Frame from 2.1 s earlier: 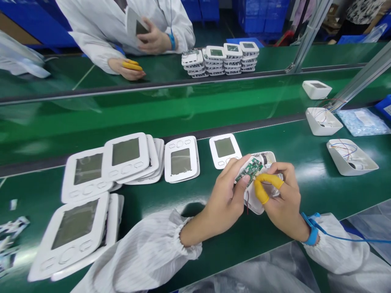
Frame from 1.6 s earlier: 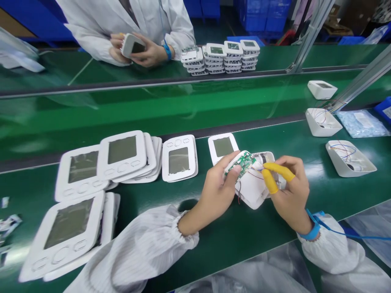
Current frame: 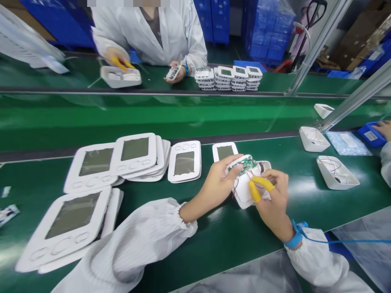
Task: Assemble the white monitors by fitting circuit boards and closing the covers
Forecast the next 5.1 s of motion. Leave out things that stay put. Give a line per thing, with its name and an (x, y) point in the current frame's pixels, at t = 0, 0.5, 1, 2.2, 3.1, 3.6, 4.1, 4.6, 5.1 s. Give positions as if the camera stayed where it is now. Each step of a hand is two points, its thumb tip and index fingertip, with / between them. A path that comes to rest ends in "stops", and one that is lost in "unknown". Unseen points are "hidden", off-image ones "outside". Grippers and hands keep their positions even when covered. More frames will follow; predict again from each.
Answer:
white display cover with circuit board: (242, 166) (247, 171) (261, 158) (264, 175) (266, 173) (267, 171) (268, 170) stops
white monitor base with wires: (248, 188) (254, 188) (290, 185) (254, 182) (256, 179) (256, 179) stops
left hand: (245, 164)/(247, 157) (251, 175)/(251, 162) (283, 184)/(284, 196) (251, 167)/(254, 168) (243, 195)/(256, 186) (242, 189)/(254, 182) (244, 189)/(254, 177) (246, 190)/(255, 174) (244, 191)/(252, 177)
right hand: (255, 182)/(254, 179) (257, 181)/(253, 179) (274, 204)/(267, 146) (260, 197)/(256, 153) (258, 201)/(260, 151) (259, 199)/(261, 149) unknown

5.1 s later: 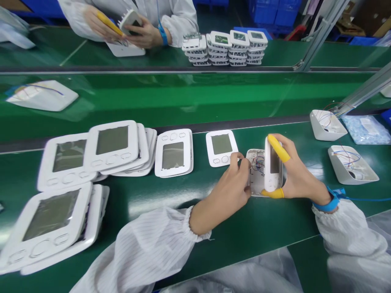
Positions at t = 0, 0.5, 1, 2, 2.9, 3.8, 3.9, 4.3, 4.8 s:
left hand: (243, 187)/(252, 173) (245, 191)/(254, 172) (248, 188)/(254, 176) (249, 188)/(255, 177) (256, 182)/(261, 185) (253, 183)/(263, 187) (255, 182)/(263, 186) (258, 184)/(263, 179) (259, 184)/(264, 186)
right hand: (260, 195)/(268, 137) (261, 194)/(266, 138) (261, 194)/(267, 138) (261, 193)/(268, 138) (263, 194)/(267, 140) (264, 196)/(263, 144) (264, 196)/(263, 144) (264, 196)/(264, 144) (263, 197)/(261, 147)

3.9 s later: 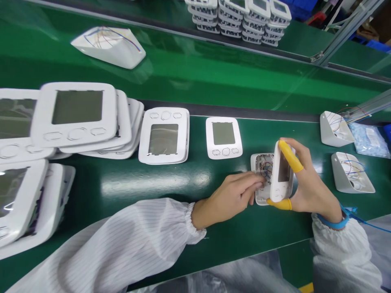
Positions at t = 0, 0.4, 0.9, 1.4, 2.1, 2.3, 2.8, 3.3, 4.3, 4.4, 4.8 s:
white display cover with circuit board: (282, 172) (283, 171) (280, 173) (279, 174) (277, 174) (277, 174) (278, 177) (280, 178) (276, 179) (274, 179) (270, 180)
white monitor base with wires: (264, 178) (265, 178) (263, 178) (263, 179) (261, 179) (260, 179) (260, 183) (265, 187) (261, 185) (259, 183) (258, 182)
left hand: (259, 183)/(267, 188) (263, 187)/(270, 182) (264, 186)/(269, 190) (264, 185)/(269, 191) (260, 183)/(265, 194) (258, 183)/(264, 195) (258, 187)/(265, 188) (262, 174)/(276, 171) (250, 192)/(264, 175) (251, 192)/(265, 175) (253, 190)/(259, 172)
right hand: (266, 200)/(279, 144) (267, 200)/(280, 144) (265, 200)/(275, 146) (265, 200)/(273, 148) (265, 195)/(260, 163) (267, 192)/(259, 168) (263, 196)/(262, 166) (264, 199)/(276, 157) (261, 202)/(264, 159) (261, 201)/(264, 160) (260, 200)/(261, 162)

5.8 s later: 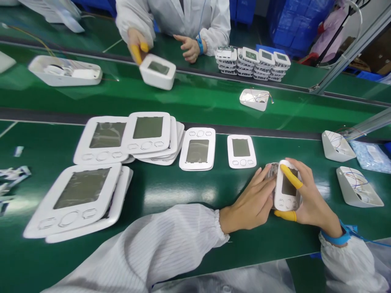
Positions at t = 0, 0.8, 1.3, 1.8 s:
left hand: (272, 196)/(285, 174) (291, 205)/(286, 165) (285, 199)/(292, 179) (268, 196)/(268, 181)

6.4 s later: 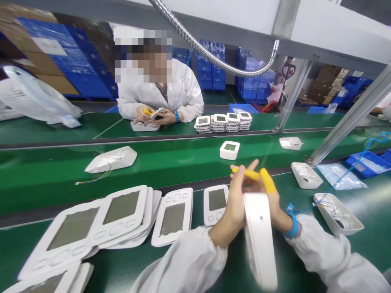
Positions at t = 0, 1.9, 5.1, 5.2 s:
white display cover with circuit board: (250, 240) (241, 159) stops
white monitor base with wires: (262, 240) (241, 165) stops
white monitor base with wires: (291, 143) (282, 139) (258, 236) (258, 236)
right hand: (261, 175)/(240, 174) (285, 138)/(289, 137) unknown

